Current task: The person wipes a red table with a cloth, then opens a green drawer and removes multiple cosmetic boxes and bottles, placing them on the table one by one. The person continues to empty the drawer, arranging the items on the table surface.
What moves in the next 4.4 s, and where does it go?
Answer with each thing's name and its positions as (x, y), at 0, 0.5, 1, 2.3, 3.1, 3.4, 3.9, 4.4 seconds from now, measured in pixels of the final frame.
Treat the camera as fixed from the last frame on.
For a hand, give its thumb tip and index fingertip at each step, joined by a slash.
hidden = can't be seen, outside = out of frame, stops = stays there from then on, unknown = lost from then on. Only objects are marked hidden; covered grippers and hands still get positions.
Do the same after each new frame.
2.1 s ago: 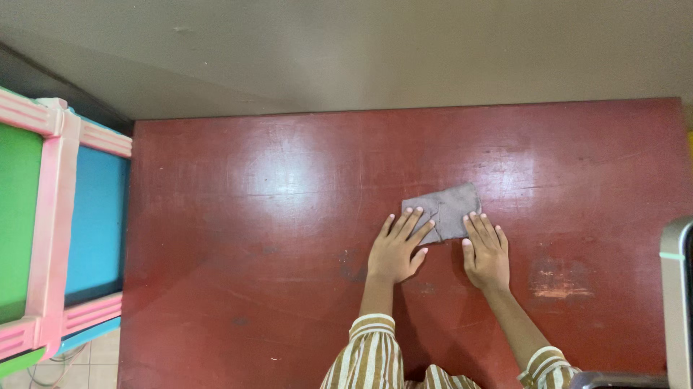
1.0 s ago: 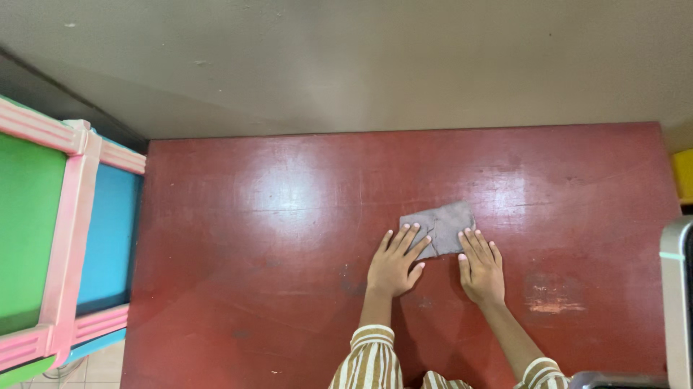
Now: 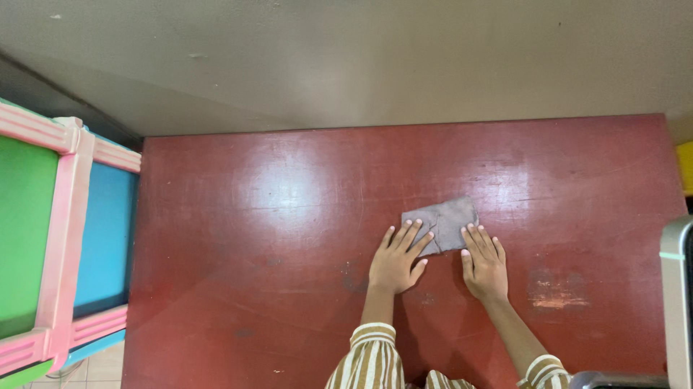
left hand: (426, 261)/(431, 232) (427, 261)/(432, 232) (426, 261)/(431, 232) (416, 253)/(412, 224) (340, 343)/(338, 312) (275, 350)/(264, 322) (167, 383)/(145, 361) outside
right hand: (466, 250)/(465, 229) (470, 253)/(466, 231) (474, 252)/(463, 232) (463, 262)/(468, 235) (405, 311)/(417, 283) (354, 326)/(360, 297) (234, 343)/(235, 312) outside/(113, 364)

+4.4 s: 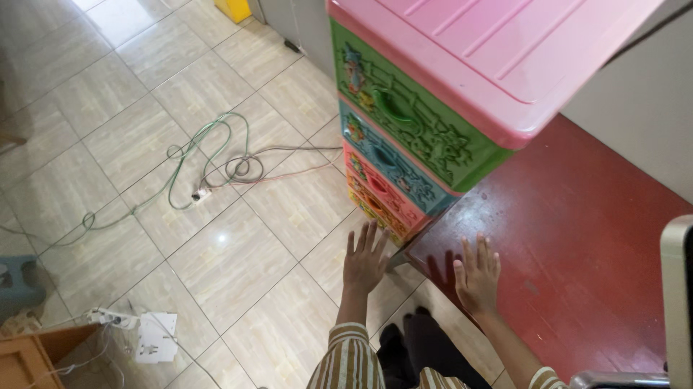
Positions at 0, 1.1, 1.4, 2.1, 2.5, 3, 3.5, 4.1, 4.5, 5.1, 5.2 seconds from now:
green plastic drawer: (417, 119) (417, 119) (413, 115) (428, 139) (420, 139) (403, 130) (414, 140) (418, 150) (423, 151) (394, 166) (393, 165)
left hand: (387, 255)/(387, 227) (411, 157)/(419, 142) (410, 146)/(411, 143) (403, 184)/(404, 183) (385, 197)/(385, 197) (374, 193)/(372, 194) (354, 179)/(360, 166) (364, 89)/(381, 65) (360, 101)/(388, 60) (317, 133)/(350, 87) (315, 131)/(348, 85)
right hand: (457, 262)/(465, 238) (417, 171)/(428, 150) (411, 160)/(421, 139) (411, 193)/(424, 185) (394, 209)/(407, 200) (426, 215)/(446, 212) (491, 211)/(523, 206) (512, 205)/(529, 214) (514, 215)/(538, 192) (477, 257)/(508, 225) (475, 257)/(507, 225)

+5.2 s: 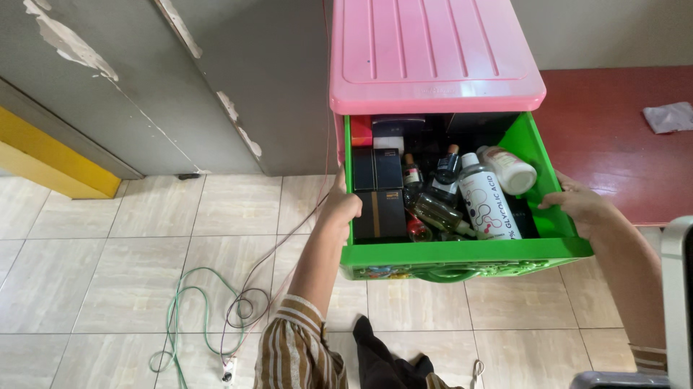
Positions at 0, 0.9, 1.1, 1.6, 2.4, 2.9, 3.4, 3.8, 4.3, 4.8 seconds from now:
left hand: (354, 213)/(344, 157) (357, 208)/(346, 153) (356, 203)/(346, 147) (353, 203)/(345, 150) (354, 210)/(347, 152) (357, 210)/(350, 153) (361, 207)/(356, 149) (359, 208)/(358, 149) (358, 209)/(350, 152) (359, 211)/(352, 153)
right hand: (542, 205)/(534, 167) (548, 209)/(540, 170) (549, 201)/(543, 166) (533, 158)/(536, 121) (512, 148)/(540, 109) (506, 142)/(536, 113) (512, 136)/(532, 119) (501, 145)/(532, 115) (476, 130)/(491, 91) (484, 122)/(525, 78)

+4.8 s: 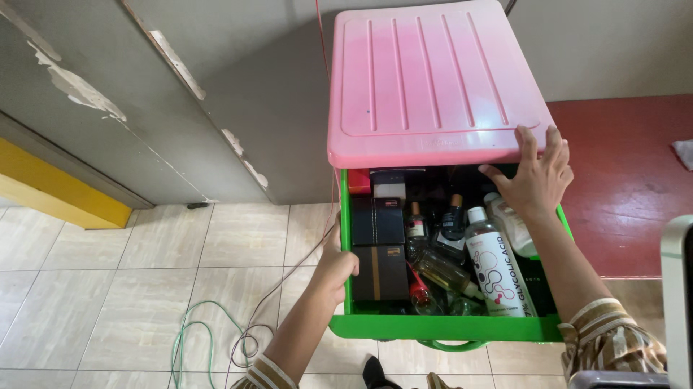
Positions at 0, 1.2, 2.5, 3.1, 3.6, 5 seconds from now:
green plastic drawer: (449, 242) (451, 243) (457, 251) (445, 250) (464, 250) (450, 281)
left hand: (355, 268)/(349, 206) (355, 273)/(344, 211) (355, 223)/(345, 173) (352, 223)/(341, 171) (360, 228)/(347, 180) (345, 284)/(337, 219)
right hand: (483, 172)/(523, 130) (509, 173)/(547, 158) (530, 189)/(537, 169) (510, 193)/(530, 173) (465, 181)/(562, 163) (543, 259)/(549, 272)

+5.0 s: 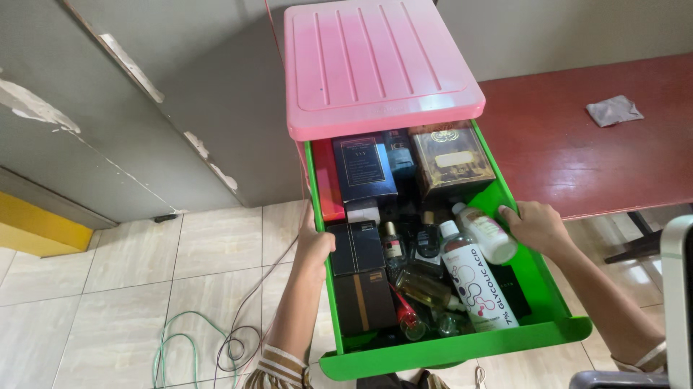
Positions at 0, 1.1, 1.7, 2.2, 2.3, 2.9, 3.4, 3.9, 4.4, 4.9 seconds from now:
green plastic drawer: (424, 236) (614, 308) (570, 192) (535, 138) (530, 130) (517, 96) (513, 96) (507, 98) stops
left hand: (329, 248)/(315, 190) (471, 274)/(467, 217) (472, 204)/(463, 161) (447, 166)/(437, 131) (442, 158)/(431, 128) (426, 117)/(417, 105) (422, 116)/(413, 103) (480, 95)/(457, 78) (635, 111)/(627, 89) (604, 155)/(591, 133)
right hand: (503, 208)/(510, 220) (660, 299)/(665, 318) (614, 210)/(620, 225) (571, 148)/(579, 161) (564, 137)/(571, 147) (545, 107)/(547, 115) (542, 106)/(546, 114) (548, 107)/(540, 114) (617, 136)/(613, 125) (628, 144)/(618, 130)

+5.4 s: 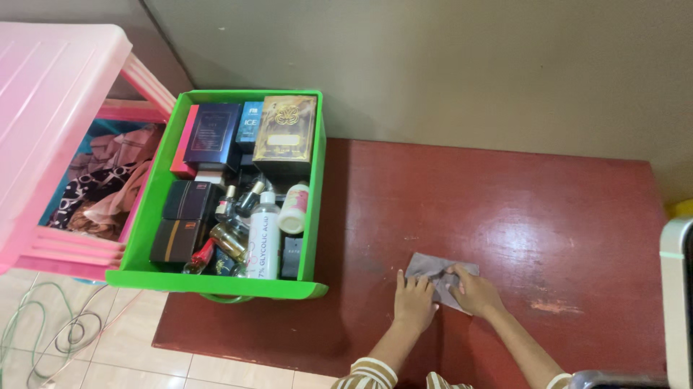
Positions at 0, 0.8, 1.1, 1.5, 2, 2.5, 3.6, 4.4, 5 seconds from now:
gold perfume box: (286, 130) (286, 130) (292, 135) (307, 140) (301, 129) (376, 145) (583, 234) (625, 208) (647, 202)
left hand: (435, 308)/(430, 283) (277, 206)/(268, 181) (280, 183)/(273, 166) (292, 166)/(289, 166) (281, 157)/(286, 150) (354, 176)/(343, 149) (564, 259)/(546, 229) (600, 244)/(592, 221) (576, 225)/(566, 193)
right hand: (451, 287)/(452, 271) (308, 206)/(311, 196) (318, 187)/(343, 173) (314, 187)/(346, 172) (315, 166)/(338, 160) (409, 169)/(413, 164) (612, 261)/(608, 254) (626, 260)/(645, 237) (621, 241)/(650, 221)

